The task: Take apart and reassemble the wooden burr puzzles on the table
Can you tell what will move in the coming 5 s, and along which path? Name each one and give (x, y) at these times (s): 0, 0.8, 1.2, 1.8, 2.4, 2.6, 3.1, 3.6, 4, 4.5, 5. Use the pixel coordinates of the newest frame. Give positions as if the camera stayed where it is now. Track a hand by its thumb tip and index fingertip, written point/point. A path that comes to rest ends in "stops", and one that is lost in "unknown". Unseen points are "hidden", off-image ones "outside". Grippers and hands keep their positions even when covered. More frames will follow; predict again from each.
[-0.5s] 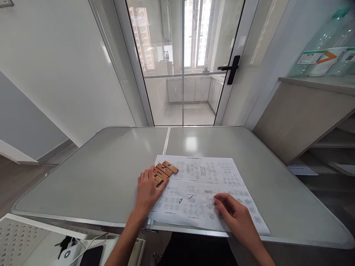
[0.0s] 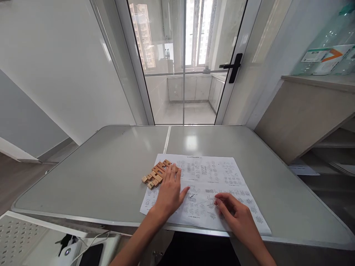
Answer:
dark wooden notched slat with engraved mark: (169, 164) (173, 165) (178, 169) (199, 185) (198, 182) (199, 183) (193, 190) (191, 203) (189, 209) (189, 218) (192, 223)
dark wooden slotted slat: (158, 171) (163, 172) (163, 172) (185, 189) (182, 189) (180, 189) (174, 182) (178, 194) (182, 203) (194, 226) (198, 233)
dark wooden notched slat: (163, 167) (168, 168) (170, 169) (192, 184) stops
left hand: (187, 185)/(182, 168) (193, 188)/(186, 169) (193, 187)/(185, 169) (193, 199)/(188, 172) (189, 199)/(183, 172) (185, 199)/(182, 175) (165, 184)/(175, 172) (172, 207)/(177, 179) (174, 224)/(182, 185) outside/(187, 192) outside/(192, 197)
right hand: (217, 200)/(214, 200) (217, 200)/(214, 200) (216, 200)/(214, 200) (211, 195)/(209, 196) (201, 187)/(203, 192) (202, 185)/(203, 190) (199, 193)/(203, 205) (197, 207)/(197, 219) (195, 212)/(196, 226) (198, 226)/(191, 235) (203, 234)/(185, 228)

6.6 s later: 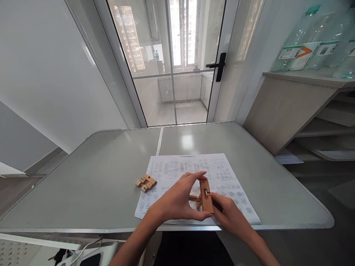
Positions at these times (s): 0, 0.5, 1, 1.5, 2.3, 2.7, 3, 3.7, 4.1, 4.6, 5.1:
dark wooden notched slat with engraved mark: (196, 199) (195, 199) (195, 199) (195, 199) (195, 198) (195, 198) (194, 198) (198, 199) (199, 197) (201, 187) (217, 161)
dark wooden slotted slat: (199, 202) (199, 204) (199, 204) hidden hidden hidden hidden hidden hidden (200, 189) (218, 161)
dark wooden notched slat: (206, 197) (205, 196) (204, 197) (203, 200) (201, 200) (200, 200) (199, 200) (198, 200) (198, 199) (200, 191) (217, 162)
left hand: (210, 218)/(212, 174) (206, 217)/(212, 175) (206, 217)/(213, 180) (202, 216)/(211, 183) (201, 218)/(208, 184) (200, 219)/(208, 184) (199, 219)/(207, 185) (195, 219)/(205, 185) (195, 219)/(191, 175) (179, 199)/(179, 187) (179, 201)/(180, 189)
right hand: (207, 202)/(206, 208) (206, 203)/(204, 206) (207, 203)/(203, 204) (206, 202)/(202, 205) (205, 203)/(200, 204) (206, 203)/(200, 204) (205, 202)/(200, 204) (206, 203)/(204, 208) (206, 201)/(206, 209) (208, 190)/(212, 202) (219, 163)/(220, 166)

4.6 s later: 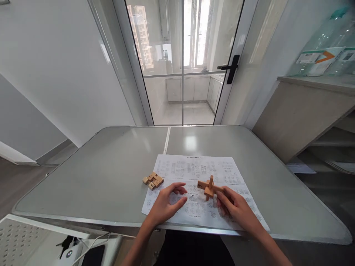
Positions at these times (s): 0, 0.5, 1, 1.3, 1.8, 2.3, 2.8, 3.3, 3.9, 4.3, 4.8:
dark wooden notched slat with engraved mark: (210, 188) (227, 163) (222, 161) stops
dark wooden slotted slat: (210, 189) (227, 163) (221, 161) stops
dark wooden notched slat: (209, 191) (227, 164) (221, 163) stops
light wooden narrow-necked block: (149, 178) (149, 178) (149, 178) (149, 178) (150, 178) (150, 178) (156, 185) (192, 199) (188, 198) (186, 196) (184, 195)
light wooden notched block: (154, 181) (154, 181) (154, 181) (154, 181) (154, 182) (154, 182) (161, 186) (196, 199) stops
light wooden notched block: (158, 177) (158, 177) (158, 177) (158, 177) (158, 179) (158, 179) (165, 181) (202, 198) stops
left hand: (187, 197)/(187, 186) (186, 199)/(187, 188) (186, 199)/(187, 189) (184, 199)/(187, 190) (161, 184)/(148, 171) (163, 182)/(150, 174) (171, 187)/(161, 176) (206, 215)/(199, 192) (193, 213)/(188, 189) (189, 208)/(184, 182) (188, 206)/(184, 185)
right hand: (216, 191)/(219, 203) (228, 165)/(228, 168) (226, 171)/(227, 175) (213, 190)/(213, 197) (213, 191)/(212, 196) (214, 191)/(214, 197) (214, 191)/(213, 197) (214, 190)/(213, 197) (213, 191)/(212, 196) (213, 192)/(212, 197) (206, 202)/(204, 197)

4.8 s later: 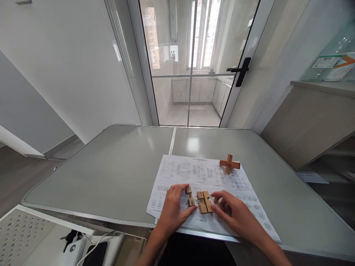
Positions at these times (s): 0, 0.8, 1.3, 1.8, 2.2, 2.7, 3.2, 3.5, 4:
light wooden narrow-necked block: (190, 197) (190, 196) (190, 196) (197, 193) (191, 195) (188, 198) (188, 201) stops
light wooden notched block: (202, 202) (197, 195) (180, 190) (183, 192) (186, 195) (182, 197) hidden hidden hidden
left hand: (194, 208)/(190, 186) (188, 200)/(188, 184) (181, 189)/(186, 187) (178, 188)/(184, 191) (183, 192)/(189, 190) (188, 195)/(188, 190) (189, 196)/(188, 190) (189, 196)/(187, 191) (187, 195)/(185, 191)
right hand: (213, 206)/(211, 200) (197, 205)/(196, 185) (188, 204)/(188, 177) (196, 201)/(196, 185) (194, 203)/(190, 188) (192, 204)/(181, 189) (192, 200)/(182, 194) (190, 203)/(179, 194) (189, 206)/(177, 195)

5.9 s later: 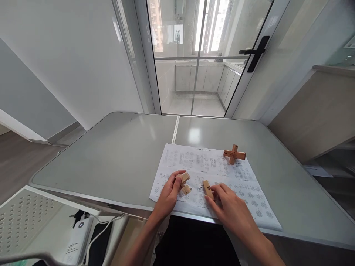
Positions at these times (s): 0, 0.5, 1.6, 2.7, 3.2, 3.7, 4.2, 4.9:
light wooden narrow-necked block: (185, 188) (188, 191) (193, 191) (195, 197) (197, 200) (228, 172) (245, 168) (245, 168)
light wooden notched block: (183, 179) (189, 183) (190, 186) (192, 191) (193, 198) (226, 171) (242, 167) (242, 167)
light wooden notched block: (208, 191) (203, 192) (199, 193) (198, 195) (200, 200) (232, 171) (249, 168) (249, 168)
left hand: (182, 176)/(187, 173) (187, 181)/(190, 176) (196, 194)/(195, 176) (203, 211)/(201, 184) (202, 217)/(204, 188) (201, 209)/(199, 179) (200, 200)/(202, 188) (194, 190)/(197, 187)
right hand: (208, 194)/(210, 195) (208, 196)/(203, 196) (202, 195)/(200, 194) (204, 199)/(200, 193) (204, 194)/(204, 208) (231, 176)/(230, 181) (233, 181)/(232, 179) (227, 190)/(225, 190)

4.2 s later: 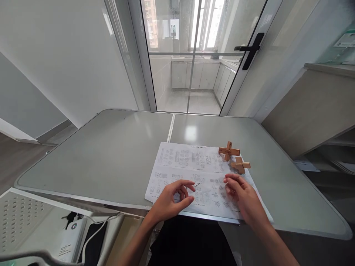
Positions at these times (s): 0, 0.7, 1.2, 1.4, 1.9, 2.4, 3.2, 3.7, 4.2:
left hand: (194, 198)/(196, 186) (189, 188)/(192, 185) stops
right hand: (227, 178)/(226, 176) (221, 187)/(219, 187) stops

